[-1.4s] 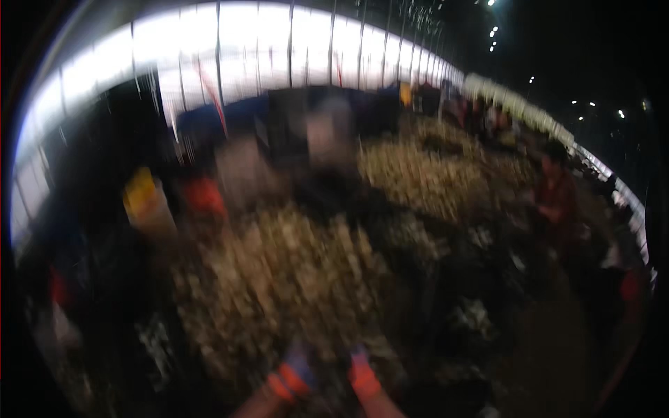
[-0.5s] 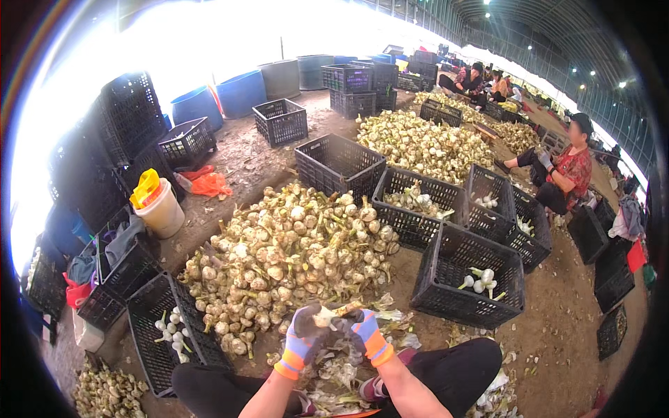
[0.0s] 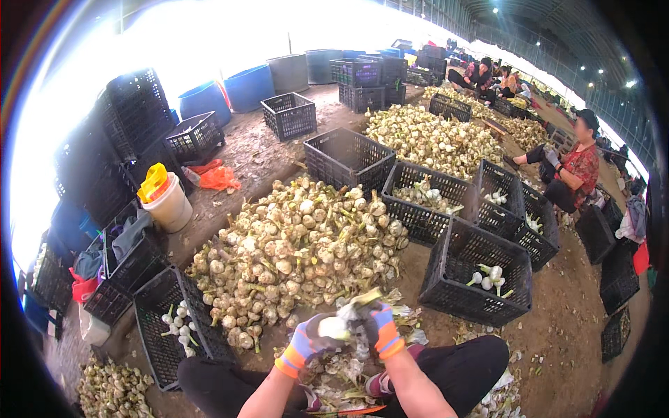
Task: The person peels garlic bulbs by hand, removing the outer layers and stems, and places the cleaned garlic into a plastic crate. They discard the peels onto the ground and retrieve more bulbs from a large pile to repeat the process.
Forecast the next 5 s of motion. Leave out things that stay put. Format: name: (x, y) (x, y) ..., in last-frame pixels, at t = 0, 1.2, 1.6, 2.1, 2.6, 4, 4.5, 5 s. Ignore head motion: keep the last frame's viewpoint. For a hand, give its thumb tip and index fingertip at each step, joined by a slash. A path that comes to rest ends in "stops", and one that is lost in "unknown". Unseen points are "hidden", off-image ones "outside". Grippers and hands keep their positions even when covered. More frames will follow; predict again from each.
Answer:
garlic bulb with stem: (331, 328) (305, 331) (249, 314) hidden hidden hidden hidden hidden
left hand: (328, 342)/(324, 318) (305, 326)/(301, 311) (227, 318)/(235, 305) (286, 340)/(273, 339) (282, 304)/(276, 304) (329, 278)/(329, 246) (448, 357)/(459, 314) (478, 358)/(489, 312)
right hand: (349, 317)/(346, 305) (339, 323)/(347, 311) (339, 327)/(334, 319) (350, 317)/(343, 308) (349, 294)/(339, 285) (472, 273)/(451, 200) (384, 349)/(385, 306) (485, 368)/(475, 353)

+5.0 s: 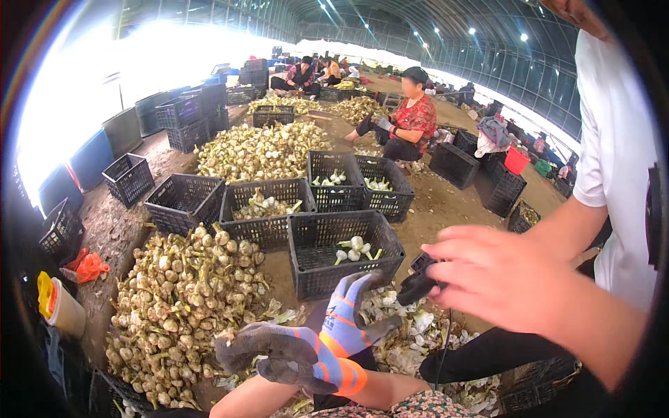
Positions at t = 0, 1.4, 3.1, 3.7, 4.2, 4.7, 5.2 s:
small black device with strap and cable: hidden hidden hidden outside (181, 413) (169, 316) (176, 344)
left hand: (391, 322)/(378, 278) (213, 296)/(208, 278) outside outside outside/(146, 417) (228, 400)/(209, 384) (190, 344)/(186, 326)
right hand: (379, 331)/(356, 321) (344, 317)/(375, 312) (246, 333)/(218, 321) outside/(209, 409) outside/(206, 404) (202, 344)/(193, 332) (210, 373)/(194, 347)

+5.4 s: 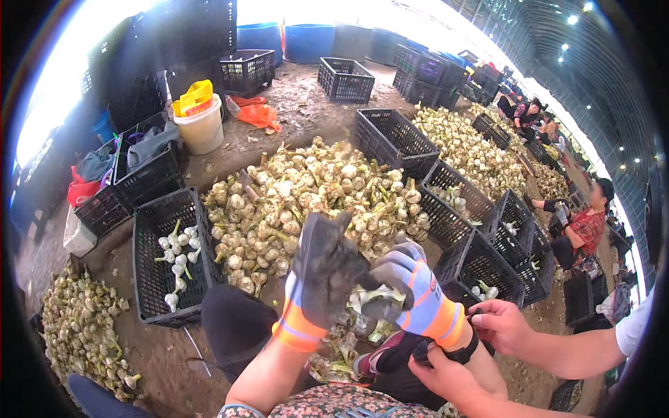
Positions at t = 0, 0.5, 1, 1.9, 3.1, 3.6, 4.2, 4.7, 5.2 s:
garlic bulb with stem: hidden hidden hidden (349, 251) (372, 246) (363, 252) (315, 250) (313, 256) (306, 271)
left hand: (337, 252)/(343, 225) (373, 240)/(340, 189) (283, 227)/(275, 221) (354, 245)/(370, 238) (377, 264)/(373, 230) (367, 276)/(355, 236) (330, 274)/(328, 229) (317, 299)/(305, 236) (323, 291)/(321, 220)
right hand: (374, 312)/(375, 282) (327, 343)/(314, 328) (431, 253)/(420, 243) (387, 283)/(377, 266) (392, 252)/(386, 232) (385, 265)/(382, 252) (360, 258)/(355, 255) (355, 259)/(354, 238) (328, 272)/(320, 249)

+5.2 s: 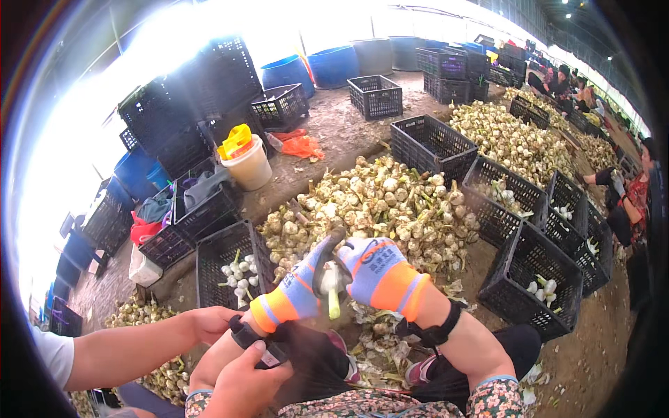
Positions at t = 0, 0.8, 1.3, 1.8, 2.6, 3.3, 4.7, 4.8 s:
garlic bulb with stem: (332, 279) (297, 237) (231, 233) (330, 195) hidden hidden hidden hidden
garlic bulb with stem: hidden hidden hidden (321, 243) (287, 243) (303, 248) (373, 280) (372, 281)
left hand: (348, 296)/(340, 234) (255, 241)/(275, 228) (226, 345)/(230, 339) (237, 233)/(255, 230) (304, 261)/(284, 218) (316, 266)/(303, 225) (383, 295)/(374, 267) (379, 290)/(377, 268)
right hand: (354, 279)/(346, 260) (390, 273)/(393, 269) (384, 342)/(381, 335) (335, 267)/(327, 252) (299, 228)/(296, 220) (321, 241)/(316, 233) (388, 292)/(387, 282) (395, 294)/(392, 282)

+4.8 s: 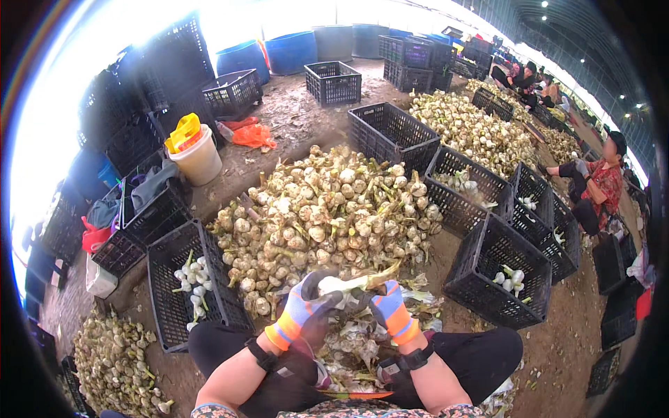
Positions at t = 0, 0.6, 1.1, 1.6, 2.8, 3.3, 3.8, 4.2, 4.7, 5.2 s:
garlic bulb with stem: (330, 287) (334, 284) (333, 306) (332, 313) (319, 288) (282, 273) hidden hidden hidden hidden
garlic bulb with stem: hidden hidden hidden hidden hidden hidden hidden (357, 233) (313, 267) (317, 263)
left hand: (340, 298)/(335, 272) (338, 302)/(332, 270) (342, 325)/(342, 278) (346, 332)/(341, 280) (298, 277)/(317, 279) (245, 264)/(267, 258) (266, 249)/(275, 244) (312, 273)/(297, 250) (328, 281)/(307, 253) (304, 265)/(311, 249)
right hand: (357, 299)/(353, 286) (359, 291)/(351, 284) (383, 279)/(381, 272) (348, 310)/(347, 301) (336, 298)/(336, 296) (353, 310)/(349, 301) (346, 243)/(354, 222) (347, 238)/(351, 231) (321, 257)/(321, 246) (339, 268)/(333, 252)

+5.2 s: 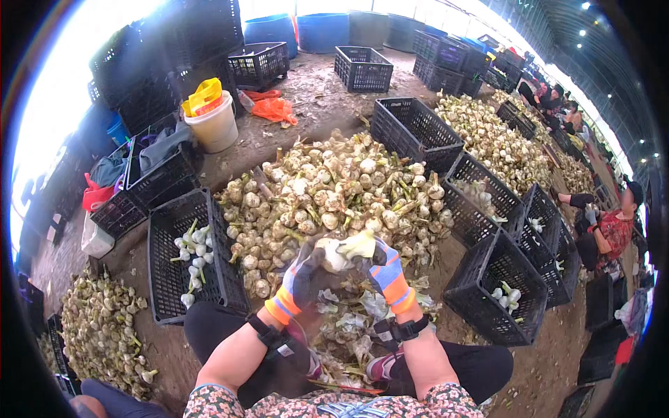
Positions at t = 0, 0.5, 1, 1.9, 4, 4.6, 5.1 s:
garlic bulb with stem: (332, 255) (327, 256) (329, 276) (321, 263) hidden hidden hidden
garlic bulb with stem: hidden hidden hidden hidden (331, 111) (344, 252) (332, 260)
left hand: (320, 256)/(328, 239) (337, 273)/(326, 237) (344, 297)/(337, 241) (305, 247)/(325, 245) (352, 156)/(338, 109) (365, 272)/(342, 233) (339, 276)/(326, 244)
right hand: (354, 263)/(351, 246) (353, 269)/(349, 257) (373, 271)/(375, 252) (371, 271)/(375, 263) (460, 118)/(451, 108) (402, 252)/(395, 254) (459, 268)/(453, 240)

